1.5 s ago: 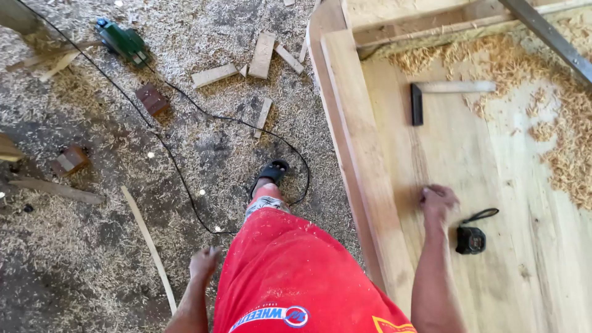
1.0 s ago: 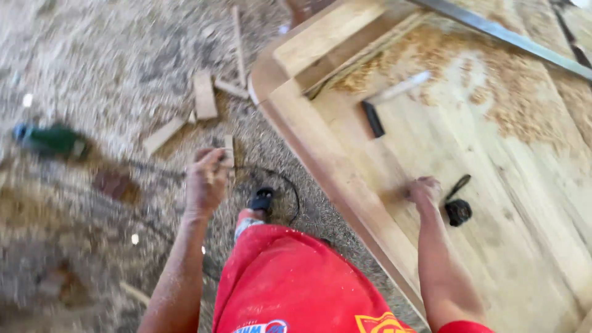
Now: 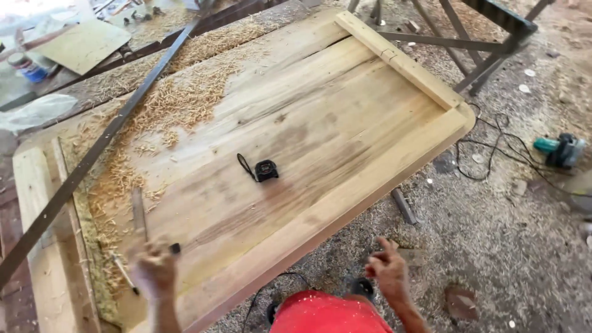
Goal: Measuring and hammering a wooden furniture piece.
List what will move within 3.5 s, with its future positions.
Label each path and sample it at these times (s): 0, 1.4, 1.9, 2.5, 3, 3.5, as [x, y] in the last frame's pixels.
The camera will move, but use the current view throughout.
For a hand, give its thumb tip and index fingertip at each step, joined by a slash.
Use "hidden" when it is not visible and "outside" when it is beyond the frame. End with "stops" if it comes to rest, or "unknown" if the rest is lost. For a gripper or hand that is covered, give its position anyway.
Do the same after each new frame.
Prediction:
metal nail: hidden [504, 163] hidden hidden hidden [341, 31]
left hand: [156, 243]/[140, 233] [502, 154]/[504, 151] unknown
right hand: [373, 256]/[378, 236] [520, 270]/[515, 270] [494, 196]/[493, 198] [513, 147]/[511, 150] [432, 101]/[432, 106] [365, 60]/[365, 64]

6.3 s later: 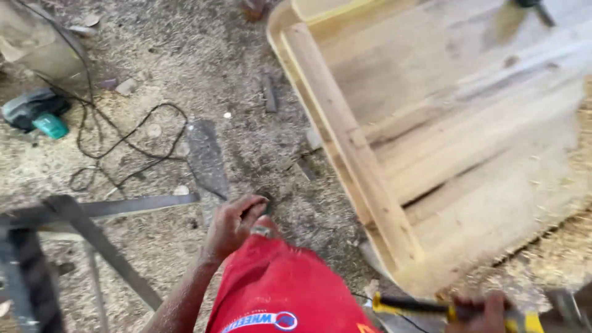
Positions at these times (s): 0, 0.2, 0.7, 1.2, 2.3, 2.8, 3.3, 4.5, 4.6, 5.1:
yellow and black claw hammer: [490, 316] [468, 196] [381, 89] [374, 128] [276, 144] [308, 145] [311, 140] [298, 154] [302, 156] [312, 168]
left hand: [262, 208]/[262, 202] [207, 218]/[208, 211] [173, 238]/[169, 229] [136, 82]/[137, 78] [371, 196]/[374, 196] unknown
right hand: [483, 316]/[479, 318] [465, 169]/[456, 169] [354, 43]/[358, 45] [390, 105]/[389, 108] [248, 177]/[256, 183] [284, 172]/[292, 181] [282, 169]/[290, 180] [260, 158]/[262, 163] [264, 160]/[266, 166] [274, 170]/[275, 173]

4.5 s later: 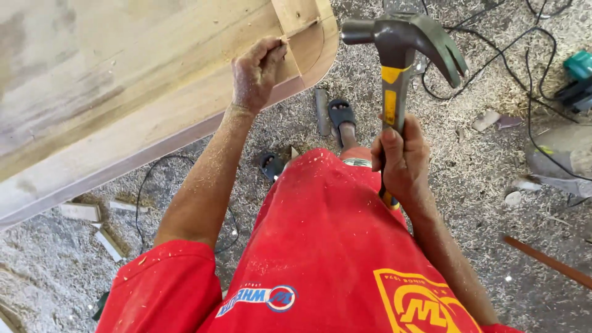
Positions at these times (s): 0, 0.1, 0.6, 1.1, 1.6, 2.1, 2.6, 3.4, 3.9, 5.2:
yellow and black claw hammer: [393, 97] [389, 91] [383, 75] [406, 73] [427, 48] [345, 27] outside outside stops
metal nail: [284, 41] [284, 39] [290, 47] [290, 50] [295, 51] hidden hidden hidden [290, 85] [129, 34]
left hand: [283, 47]/[283, 40] [283, 47]/[284, 41] [288, 52]/[287, 44] [288, 55]/[286, 45] [289, 56]/[290, 47] [281, 67]/[278, 51] [293, 80]/[292, 62] [282, 97]/[254, 56] [236, 101]/[207, 93] [153, 294]/[132, 293]
right hand: [389, 127]/[382, 120] [387, 122]/[378, 115] [377, 103]/[369, 100] [377, 100]/[372, 100] [398, 80]/[395, 88] [342, 42]/[352, 11] outside [295, 66]/[292, 63] [277, 89]/[289, 85] [135, 40]/[149, 37]

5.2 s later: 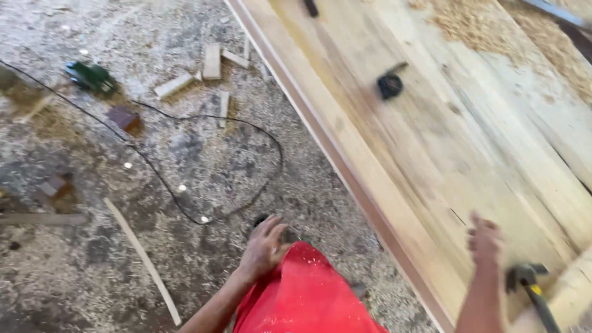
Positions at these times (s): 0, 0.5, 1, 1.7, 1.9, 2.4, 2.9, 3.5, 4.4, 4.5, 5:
black tape measure: [389, 86] [389, 86] [389, 86] [389, 86] [389, 86] [389, 86] [401, 59] [333, 75] [249, 37] [240, 28] [217, 2]
white marker pen: hidden outside outside outside outside [312, 82] [279, 122] [345, 94] [269, 11] outside outside
left hand: [287, 244]/[284, 223] [215, 123]/[207, 105] [221, 23]/[220, 14] outside outside outside [385, 45]/[411, 51] [321, 38]/[336, 32] outside outside outside

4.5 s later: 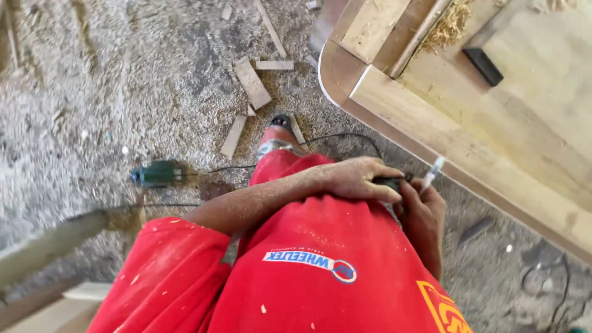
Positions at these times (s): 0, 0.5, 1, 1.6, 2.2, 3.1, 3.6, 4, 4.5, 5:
black tape measure: [390, 186] [342, 163] [294, 58] [296, 38] [290, 34] [280, 25] [282, 21] [281, 18] [264, 21] [283, 26]
white marker pen: [432, 174] [379, 159] [500, 180] [541, 185] [535, 181] [532, 167] [528, 159] [526, 159] [512, 157] [510, 154]
left hand: [389, 204]/[400, 180] [345, 165]/[371, 120] [302, 61]/[309, 61] [310, 36]/[307, 36] [305, 33]/[303, 31] [292, 28]/[291, 28] [293, 26]/[292, 25] [294, 26]/[293, 23] [277, 27]/[272, 24] [301, 35]/[300, 35]
right hand: [409, 186]/[404, 190] [359, 157]/[353, 161] [478, 164]/[478, 169] [512, 166]/[520, 172] [506, 166]/[515, 173] [506, 156]/[510, 161] [505, 154]/[509, 155] [503, 152]/[508, 154] [495, 153]/[495, 156] [490, 153]/[490, 153]

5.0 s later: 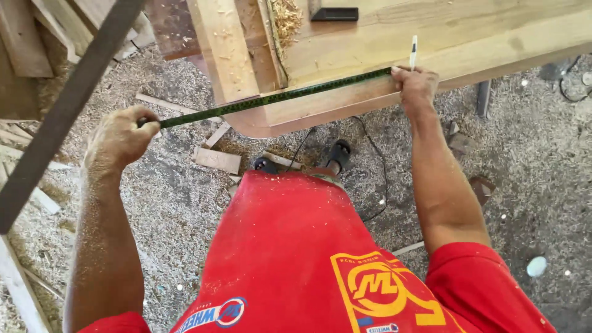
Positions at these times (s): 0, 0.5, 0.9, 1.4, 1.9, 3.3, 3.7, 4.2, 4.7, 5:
black tape measure: [142, 125] [258, 100] [265, 98] [265, 100] hidden [245, 76] [454, 61] [587, 56] outside outside
white marker pen: [413, 53] [393, 53] [407, 50] [428, 93] [386, 113] [519, 180] [536, 210] outside outside outside
left hand: [155, 126]/[157, 123] [278, 106]/[261, 103] [282, 103]/[266, 99] [283, 103]/[265, 98] [253, 108]/[244, 115] [261, 74]/[251, 81] [470, 47]/[457, 48] outside outside outside
right hand: [393, 69]/[394, 68] [379, 70]/[378, 73] [400, 64]/[397, 70] [422, 77]/[414, 75] [379, 102]/[377, 91] [514, 163]/[515, 157] [539, 196]/[536, 191] outside outside outside

